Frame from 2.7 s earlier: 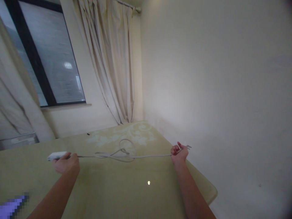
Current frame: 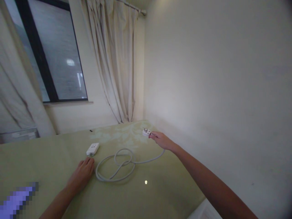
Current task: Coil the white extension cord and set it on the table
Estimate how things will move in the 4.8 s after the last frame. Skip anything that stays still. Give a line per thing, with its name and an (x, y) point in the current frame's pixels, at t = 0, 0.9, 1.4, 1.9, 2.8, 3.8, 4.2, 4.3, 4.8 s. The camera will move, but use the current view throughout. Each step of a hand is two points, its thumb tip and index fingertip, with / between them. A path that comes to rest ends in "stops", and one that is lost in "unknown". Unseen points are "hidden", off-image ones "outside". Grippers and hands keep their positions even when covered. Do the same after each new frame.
white extension cord: (120, 163) (116, 167) (113, 165) (114, 164) (118, 153) (121, 165) (110, 162) (109, 156) (106, 154)
left hand: (92, 166)/(96, 166) (101, 162)/(101, 163) (102, 160)/(103, 160) (105, 159)/(106, 157) (107, 159)/(111, 160) (123, 181)/(125, 171) (101, 166)/(105, 163) (109, 168)/(109, 161) (107, 171)/(110, 168)
right hand: (149, 136)/(149, 139) (117, 157)/(116, 159) (108, 157)/(110, 149) (103, 153)/(106, 152) (123, 105)/(126, 106) (137, 164)/(134, 162) (123, 159)/(121, 152) (121, 164)/(119, 151) (119, 154)/(121, 147)

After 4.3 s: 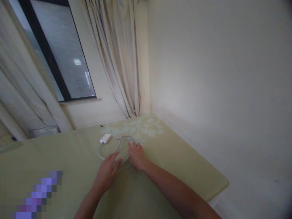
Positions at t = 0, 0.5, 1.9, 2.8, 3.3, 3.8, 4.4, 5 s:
white extension cord: (119, 149) (116, 147) (101, 148) (101, 148) (102, 146) (113, 148) (115, 149) (133, 154)
left hand: (119, 160)/(119, 154) (118, 163)/(121, 159) (127, 162)/(124, 172) (104, 161)/(100, 169) (103, 160)/(105, 158) (112, 154)/(108, 149) (122, 161)/(124, 162) (131, 166)/(132, 161)
right hand: (130, 156)/(128, 145) (128, 147)/(130, 140) (147, 150)/(154, 154) (147, 149)/(155, 153) (147, 149)/(154, 153) (148, 147)/(144, 142) (149, 142)/(148, 144) (141, 157)/(141, 152)

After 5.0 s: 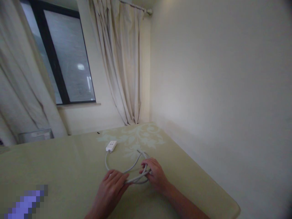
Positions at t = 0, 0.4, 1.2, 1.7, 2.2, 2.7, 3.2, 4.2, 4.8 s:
white extension cord: (131, 168) (130, 169) (128, 170) (132, 172) (127, 160) (132, 164) (143, 163) (151, 175) (154, 197)
left hand: (128, 182)/(130, 176) (117, 173)/(115, 166) (125, 177)/(126, 167) (128, 186)/(130, 183) (121, 161)/(118, 166) (109, 174)/(99, 177) (116, 165)/(116, 165) (133, 171)/(134, 168) (149, 176)/(145, 180)
right hand: (140, 171)/(140, 166) (144, 171)/(143, 164) (139, 181)/(141, 154) (136, 191)/(135, 187) (146, 171)/(141, 166) (187, 109)/(180, 115) (185, 92)/(178, 106) (155, 109)/(161, 108) (158, 115)/(153, 127)

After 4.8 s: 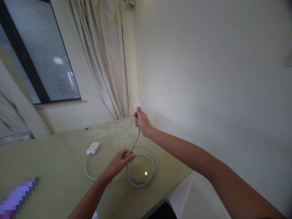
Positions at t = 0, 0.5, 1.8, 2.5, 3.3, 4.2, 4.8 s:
white extension cord: (136, 164) (129, 150) (127, 150) (136, 124) (135, 136) (115, 126) (121, 123)
left hand: (134, 153)/(131, 158) (112, 140)/(107, 148) (122, 136)/(127, 133) (119, 134)/(121, 133) (120, 127)/(113, 124) (95, 128)/(97, 134) (103, 117)/(100, 118)
right hand: (138, 104)/(135, 115) (161, 98)/(164, 106) (131, 124)/(135, 131) (142, 93)/(150, 100) (132, 116)/(142, 119) unknown

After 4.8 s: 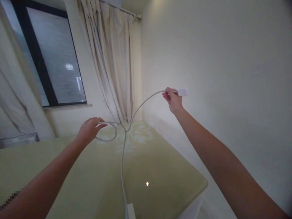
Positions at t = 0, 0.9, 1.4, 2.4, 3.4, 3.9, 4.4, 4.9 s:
white extension cord: (125, 131) (112, 159) (115, 161) (113, 168) (137, 154) (136, 158) (137, 144) (133, 145)
left hand: (106, 124)/(104, 124) (90, 164)/(85, 158) (115, 151)/(117, 150) (98, 159)/(100, 158) (107, 163)/(106, 173) (126, 152)/(125, 151) unknown
right hand: (167, 87)/(168, 90) (135, 145)/(138, 154) (154, 120)/(154, 137) (121, 165)/(121, 165) (161, 127)/(157, 135) (157, 134)/(153, 142) (177, 133)/(171, 139) (169, 133)/(165, 141)

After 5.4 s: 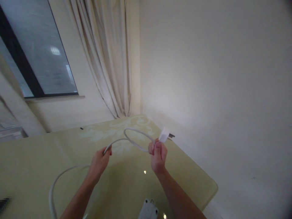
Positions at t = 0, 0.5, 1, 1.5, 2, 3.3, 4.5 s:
white extension cord: (128, 140) (123, 150) (127, 151) (151, 138) (147, 135) (132, 133) (129, 135)
left hand: (113, 146)/(111, 155) (124, 142)/(124, 137) (128, 146)/(127, 140) outside unknown
right hand: (158, 142)/(154, 150) (131, 151)/(130, 156) (133, 144)/(129, 153) (169, 121)/(165, 128) (169, 115)/(162, 124) (137, 113)/(136, 121) (120, 152)/(125, 147)

